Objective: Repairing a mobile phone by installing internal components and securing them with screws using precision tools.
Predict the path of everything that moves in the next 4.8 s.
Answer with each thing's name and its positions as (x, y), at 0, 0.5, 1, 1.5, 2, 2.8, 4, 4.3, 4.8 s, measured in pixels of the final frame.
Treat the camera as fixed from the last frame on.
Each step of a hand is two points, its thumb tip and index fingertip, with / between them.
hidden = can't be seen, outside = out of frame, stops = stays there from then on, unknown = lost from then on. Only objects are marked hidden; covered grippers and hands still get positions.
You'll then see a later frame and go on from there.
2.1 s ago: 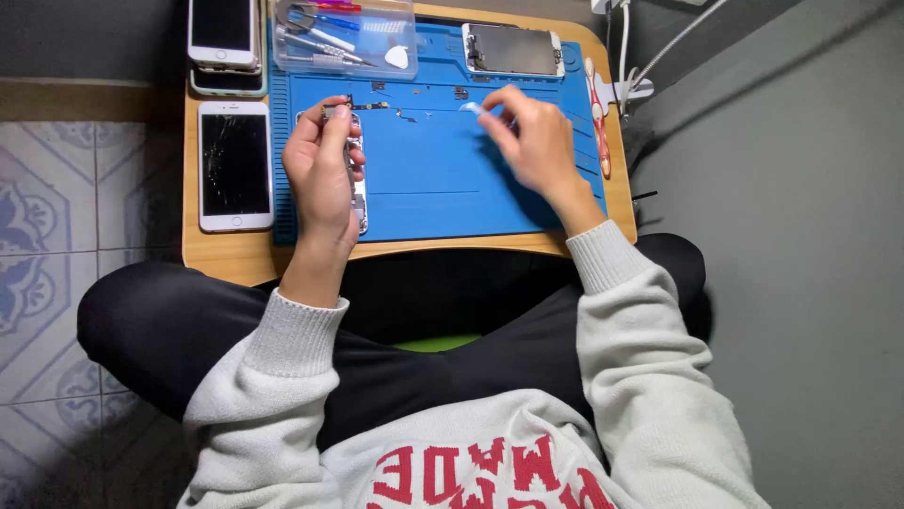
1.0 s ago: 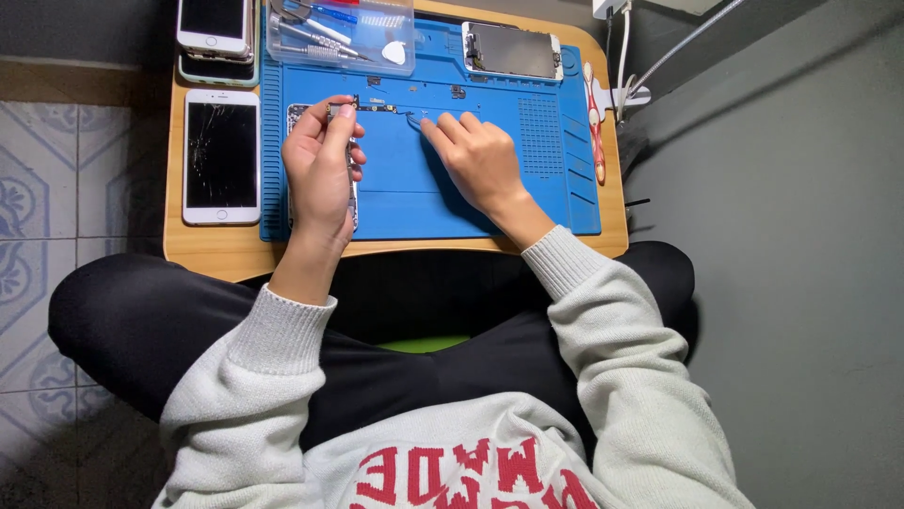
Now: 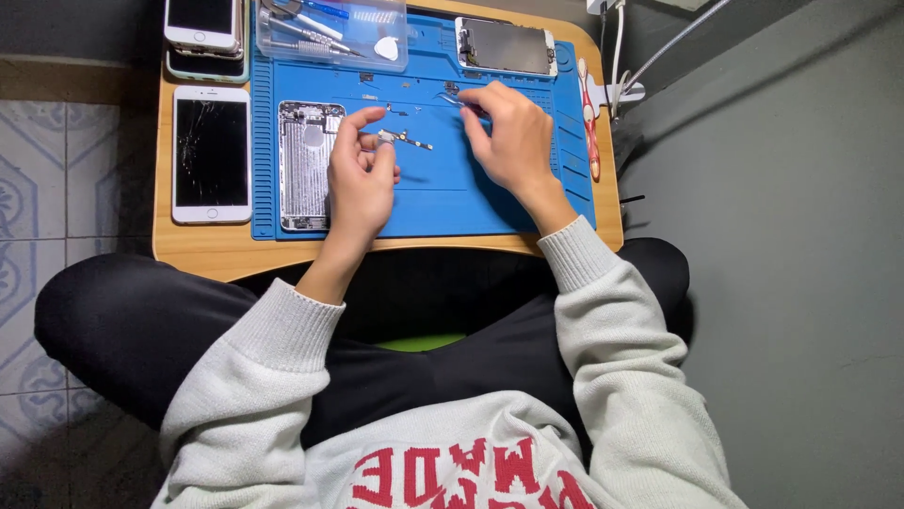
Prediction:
L-shaped phone logic board: (390, 141) (417, 180) (432, 170) (447, 161) (462, 152) (460, 148) (462, 145) (469, 152) (469, 152)
curved metal tweezers: (463, 102) (450, 110) (454, 108) (513, 71) (488, 88) (466, 102) (474, 87) (476, 83) (486, 82)
left hand: (388, 151)/(381, 112) (417, 165)/(413, 151) (422, 163)/(426, 150) (464, 128)/(466, 115) (324, 177)/(296, 145) (307, 243)/(291, 216) (304, 231)/(298, 214) (298, 231)/(292, 214) (289, 231)/(286, 209)
right hand: (467, 109)/(463, 100) (458, 113)/(453, 106) (462, 113)/(457, 102) (528, 73)/(518, 71) (466, 114)/(473, 114) (443, 153)/(457, 117) (465, 184)/(455, 112) (453, 139)/(457, 105) (467, 129)/(470, 115)

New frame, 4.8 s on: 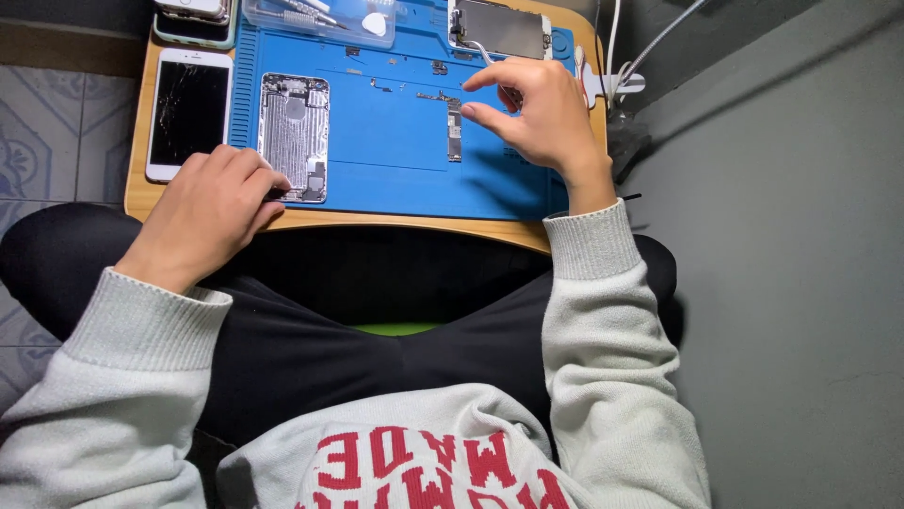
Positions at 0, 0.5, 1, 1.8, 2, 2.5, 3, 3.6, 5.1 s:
silver phone rear housing: (294, 137) (298, 131) (325, 132) (326, 140) (345, 155) (361, 156) (361, 159) (372, 155) (373, 163)
curved metal tweezers: (486, 58) (488, 64) (484, 73) (528, 44) (525, 47) (476, 64) (457, 73) (441, 90) (426, 121)
left hand: (279, 203)/(278, 181) (305, 188)/(289, 180) (365, 178)/(344, 181) (312, 185)/(310, 174) (358, 190)/(354, 186) (388, 199)/(384, 167) (360, 195)/(351, 153) (384, 196)/(364, 132) (380, 201)/(361, 145)
right hand: (464, 107)/(468, 92) (462, 108)/(470, 94) (462, 118)/(464, 108) (514, 46)/(513, 24) (501, 54)/(496, 45) (456, 63)/(454, 66) (443, 71)/(443, 71) (424, 90)/(425, 88) (408, 114)/(408, 118)

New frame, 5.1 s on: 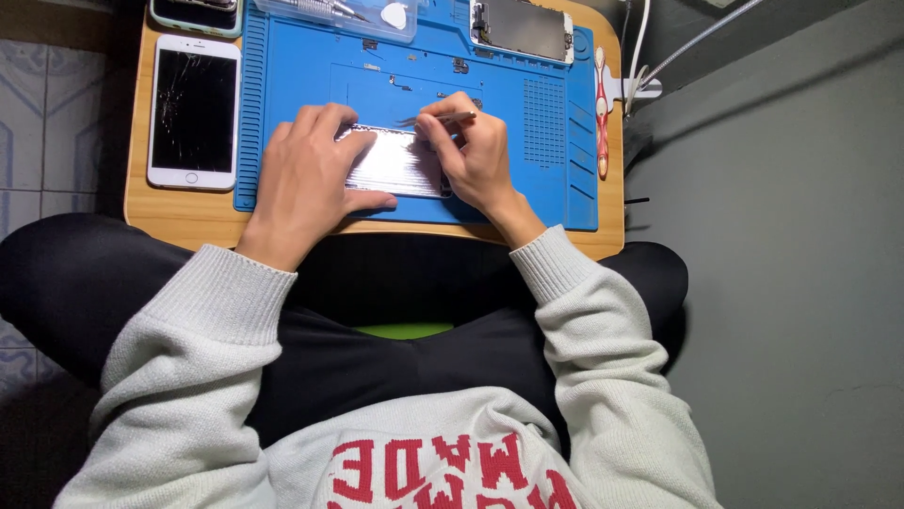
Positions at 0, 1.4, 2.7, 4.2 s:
curved metal tweezers: (438, 120) (428, 132) (558, 86) (549, 115)
left hand: (386, 200)/(368, 142) (361, 125)/(361, 127) (359, 128)/(361, 129) (342, 106)/(344, 108)
right hand: (420, 113)/(419, 116) (406, 134)/(407, 129) (562, 105)/(559, 83) (375, 1)/outside

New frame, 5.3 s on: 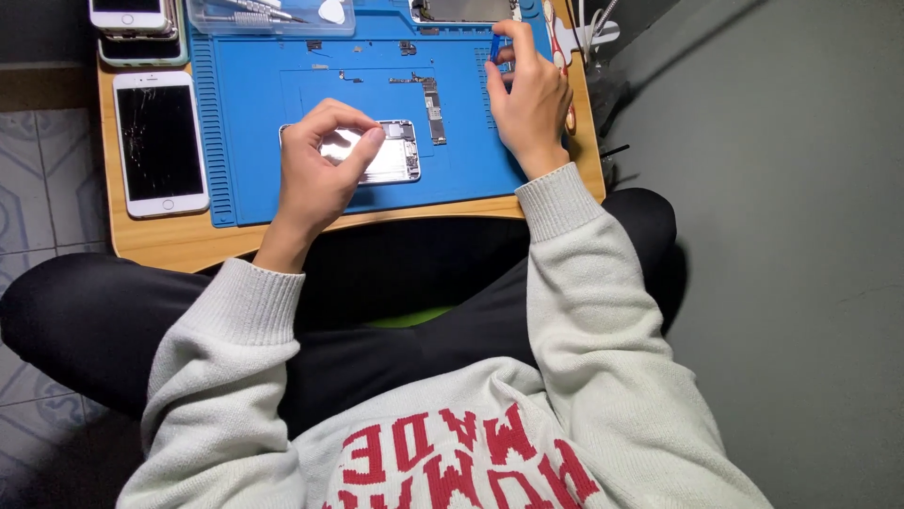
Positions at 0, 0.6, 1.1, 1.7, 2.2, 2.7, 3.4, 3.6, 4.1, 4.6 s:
blue precision screwdriver: (496, 49) (447, 33) (421, 82) stops
left hand: (379, 135)/(377, 134) (367, 122)/(369, 119) (395, 135)/(389, 122) (390, 137)/(382, 121) (391, 138)/(383, 125) (392, 137)/(383, 126) (392, 137)/(384, 123) (391, 138)/(384, 122) (391, 140)/(387, 124) (380, 137)/(376, 113)
right hand: (493, 63)/(498, 26) (429, 49)/outside (404, 112)/(448, 49) (406, 109)/(457, 52) stops

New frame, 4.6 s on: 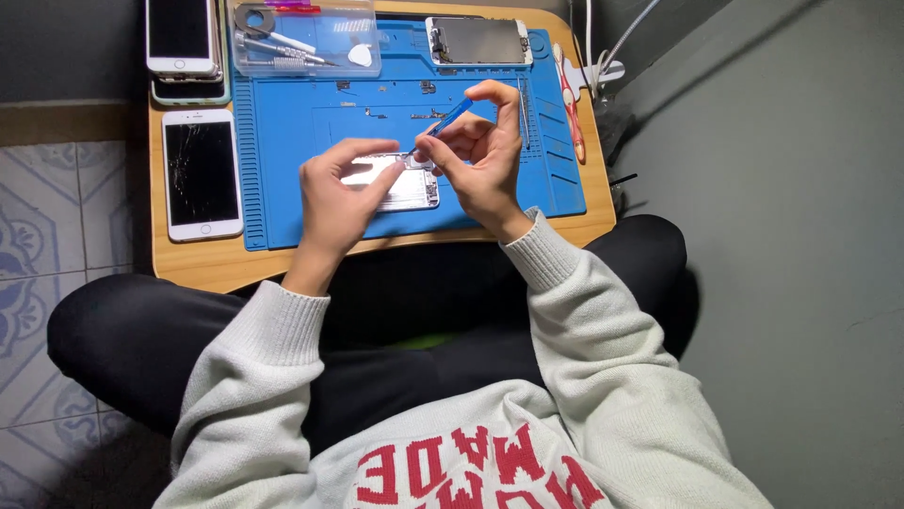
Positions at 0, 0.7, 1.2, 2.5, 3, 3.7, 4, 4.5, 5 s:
blue precision screwdriver: (445, 120) (364, 121) (363, 124) (356, 131) (354, 128) (351, 130) (353, 131) (359, 129) (364, 128)
left hand: (399, 167)/(395, 146) (357, 192)/(341, 157) (360, 190)/(342, 159) (367, 183)/(348, 162) (394, 201)/(355, 157) (404, 205)/(352, 172) (402, 205)/(351, 167) (404, 205)/(353, 159) (392, 199)/(342, 155)
right hand: (422, 147)/(471, 94) (355, 134)/(363, 96) (353, 137)/(361, 98) (348, 125)/(340, 117) (347, 122)/(340, 112) (349, 127)/(333, 107) (348, 124)/(339, 110) (344, 124)/(347, 113) (354, 129)/(353, 110)

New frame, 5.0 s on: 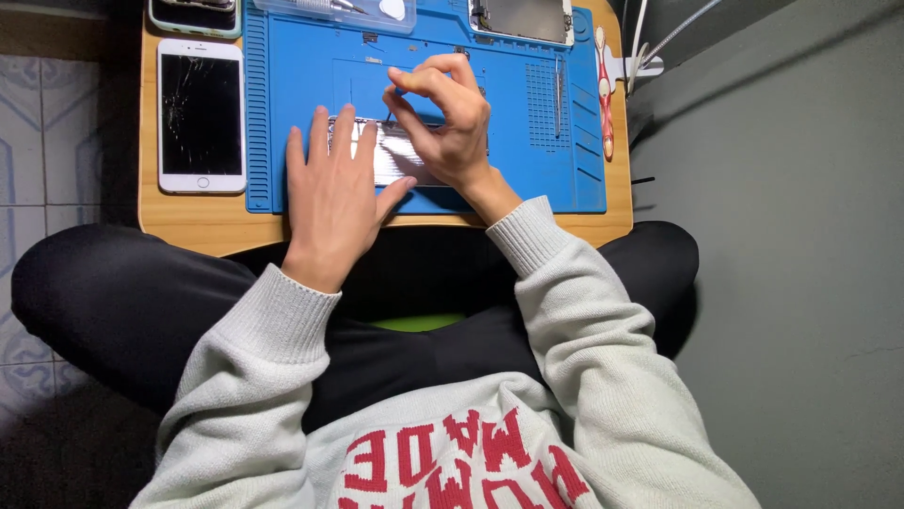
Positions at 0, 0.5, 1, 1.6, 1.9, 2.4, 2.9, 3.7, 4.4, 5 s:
L-shaped phone logic board: hidden hidden hidden hidden hidden hidden hidden (474, 122) (458, 127) (349, 114)
blue precision screwdriver: (394, 98) (395, 100) (388, 98) (437, 64) (440, 55) outside outside stops
left hand: (414, 178)/(366, 124) (404, 175)/(365, 123) (404, 175)/(370, 128) (401, 179)/(377, 134) (397, 176)/(375, 130) (396, 176)/(369, 131) (399, 183)/(368, 127) (397, 181)/(368, 124) (448, 188)/(428, 123) (332, 108)/(347, 84)
right hand: (386, 98)/(389, 77) (386, 98)/(391, 80) (379, 99)/(381, 75) (426, 61)/(441, 37) (413, 53)/(431, 56) outside outside (476, 165)/(477, 90) (466, 129)/(472, 87) (549, 83)/(565, 106)

